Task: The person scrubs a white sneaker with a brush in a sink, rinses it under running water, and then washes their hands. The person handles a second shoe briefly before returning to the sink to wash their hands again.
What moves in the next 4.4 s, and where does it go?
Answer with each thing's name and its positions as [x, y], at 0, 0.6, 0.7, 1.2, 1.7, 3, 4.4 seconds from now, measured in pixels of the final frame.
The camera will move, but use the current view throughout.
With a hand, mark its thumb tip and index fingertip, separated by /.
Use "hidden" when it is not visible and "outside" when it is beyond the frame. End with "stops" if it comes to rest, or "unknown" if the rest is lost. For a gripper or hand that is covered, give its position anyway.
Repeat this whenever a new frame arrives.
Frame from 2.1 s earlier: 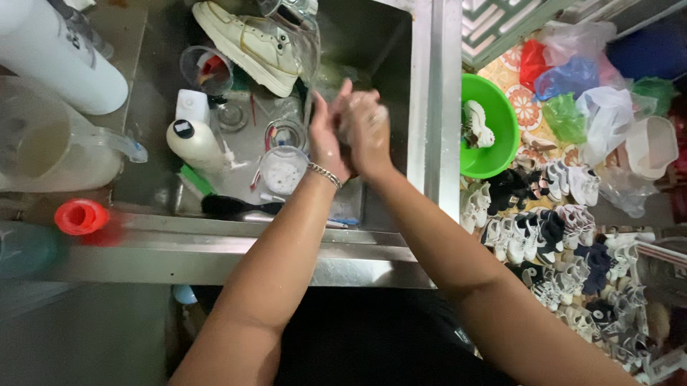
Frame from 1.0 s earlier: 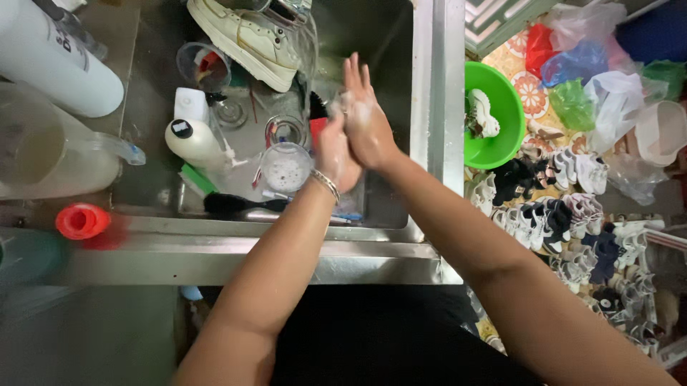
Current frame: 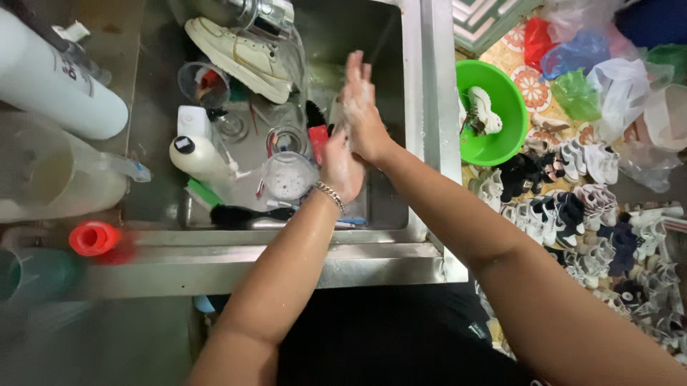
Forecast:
bunch of white shoelaces: [341, 116] [339, 133] [339, 136] [338, 124] [338, 113] hidden [323, 119]
left hand: [345, 113]/[357, 101] [328, 127]/[334, 99] [319, 112]/[337, 92] [311, 95]/[329, 76] [333, 104]/[356, 86] [344, 121]/[370, 95] [324, 99]/[332, 79]
right hand: [326, 101]/[345, 48] [324, 97]/[332, 47] [336, 108]/[334, 66] [311, 139]/[303, 94] [329, 105]/[329, 58] [317, 138]/[318, 96] [325, 128]/[329, 83]

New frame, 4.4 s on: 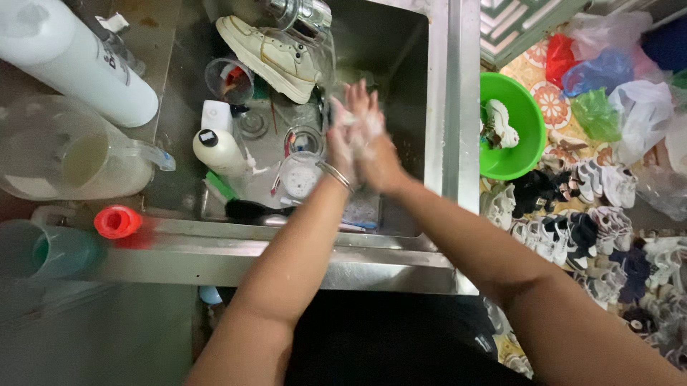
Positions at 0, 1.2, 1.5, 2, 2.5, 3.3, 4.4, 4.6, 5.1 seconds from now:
bunch of white shoelaces: [349, 123] [339, 100] [312, 97] [349, 130] [372, 134] [360, 132] hidden hidden [363, 146]
left hand: [352, 104]/[360, 85] [297, 88]/[312, 77] [272, 84]/[293, 56] [324, 90]/[359, 73] [366, 111]/[382, 100] [365, 113]/[386, 95] [255, 79]/[265, 74] [254, 76]/[264, 72] [334, 88]/[364, 98]
right hand: [352, 132]/[358, 88] [352, 86]/[346, 79] [313, 71]/[311, 81] [349, 115]/[350, 72] [351, 104]/[364, 58] [365, 116]/[364, 76] [276, 205]/[269, 187] [279, 198]/[278, 200] [346, 125]/[349, 81]

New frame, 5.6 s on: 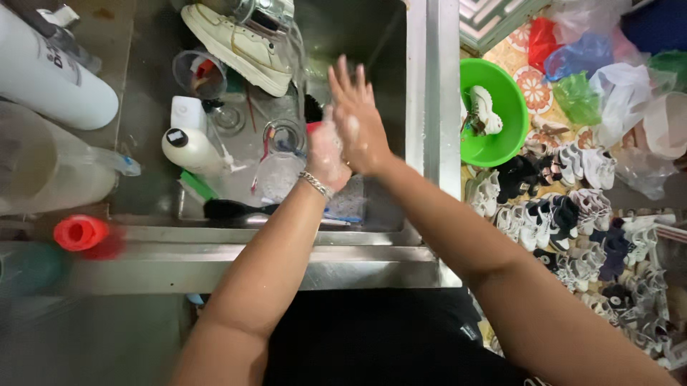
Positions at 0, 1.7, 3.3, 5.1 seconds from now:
left hand: [308, 89]/[331, 73] [328, 101]/[352, 82] [385, 122]/[356, 70] [323, 118]/[317, 86]
right hand: [331, 112]/[330, 67] [327, 107]/[343, 61] [315, 124]/[318, 81] [329, 113]/[322, 90]

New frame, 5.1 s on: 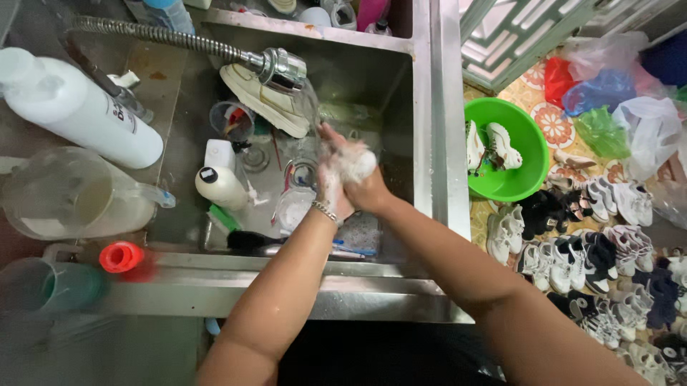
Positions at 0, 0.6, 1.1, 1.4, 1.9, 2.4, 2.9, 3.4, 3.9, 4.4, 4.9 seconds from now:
bunch of white shoelaces: [346, 163] [308, 125] [310, 124] [315, 130] [343, 110] [308, 126] [321, 141] [311, 125] [275, 133] [110, 98] [82, 191]
left hand: [336, 153]/[330, 125] [319, 120]/[309, 118] [271, 103]/[301, 101] [275, 96]/[295, 91] [279, 101]/[314, 80] [273, 107]/[313, 81] [318, 113]/[315, 133] [278, 99]/[309, 90] [278, 111]/[300, 134] [104, 82]/[92, 68] [54, 159]/[57, 142]
right hand: [340, 148]/[335, 128] [302, 103]/[304, 103] [296, 114]/[305, 135] [312, 85]/[313, 121] [396, 83]/[332, 80] [390, 102]/[391, 69] [339, 132]/[331, 125] [350, 115]/[328, 130] [333, 129]/[321, 134] [325, 139]/[314, 141] [324, 140]/[314, 144]

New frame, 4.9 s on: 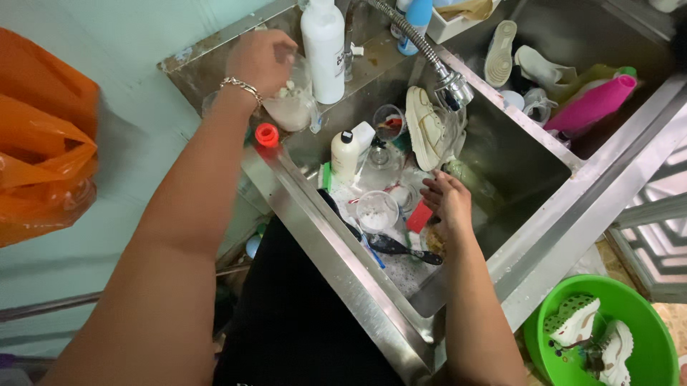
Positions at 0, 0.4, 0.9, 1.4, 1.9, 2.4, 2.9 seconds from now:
left hand: [293, 57]/[301, 50] [358, 154]/[358, 156] [391, 124]/[391, 116] [375, 96]/[374, 49] [341, 191]/[338, 190] [309, 182]/[303, 188] [317, 185]/[306, 196]
right hand: [440, 175]/[430, 174] [444, 174]/[441, 169] [434, 165]/[445, 145] [428, 167]/[435, 153] [425, 167]/[431, 159] [414, 202]/[414, 192] [669, 335]/outside

